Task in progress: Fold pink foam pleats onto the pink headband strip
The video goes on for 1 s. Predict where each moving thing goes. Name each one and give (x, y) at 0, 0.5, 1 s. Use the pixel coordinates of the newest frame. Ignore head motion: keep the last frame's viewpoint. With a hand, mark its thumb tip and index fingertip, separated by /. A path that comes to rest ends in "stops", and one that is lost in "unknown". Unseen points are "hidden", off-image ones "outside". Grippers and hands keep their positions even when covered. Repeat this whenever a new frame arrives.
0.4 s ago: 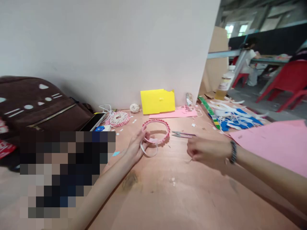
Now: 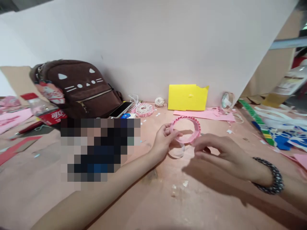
pink pleated foam headband ring: (186, 130) (178, 142) (187, 152)
thin tan strand: (196, 152) (191, 143) hidden
left hand: (181, 132)/(174, 128) (187, 150)/(179, 149) (195, 159)/(189, 153)
right hand: (199, 156)/(193, 155) (201, 146)/(194, 146) unknown

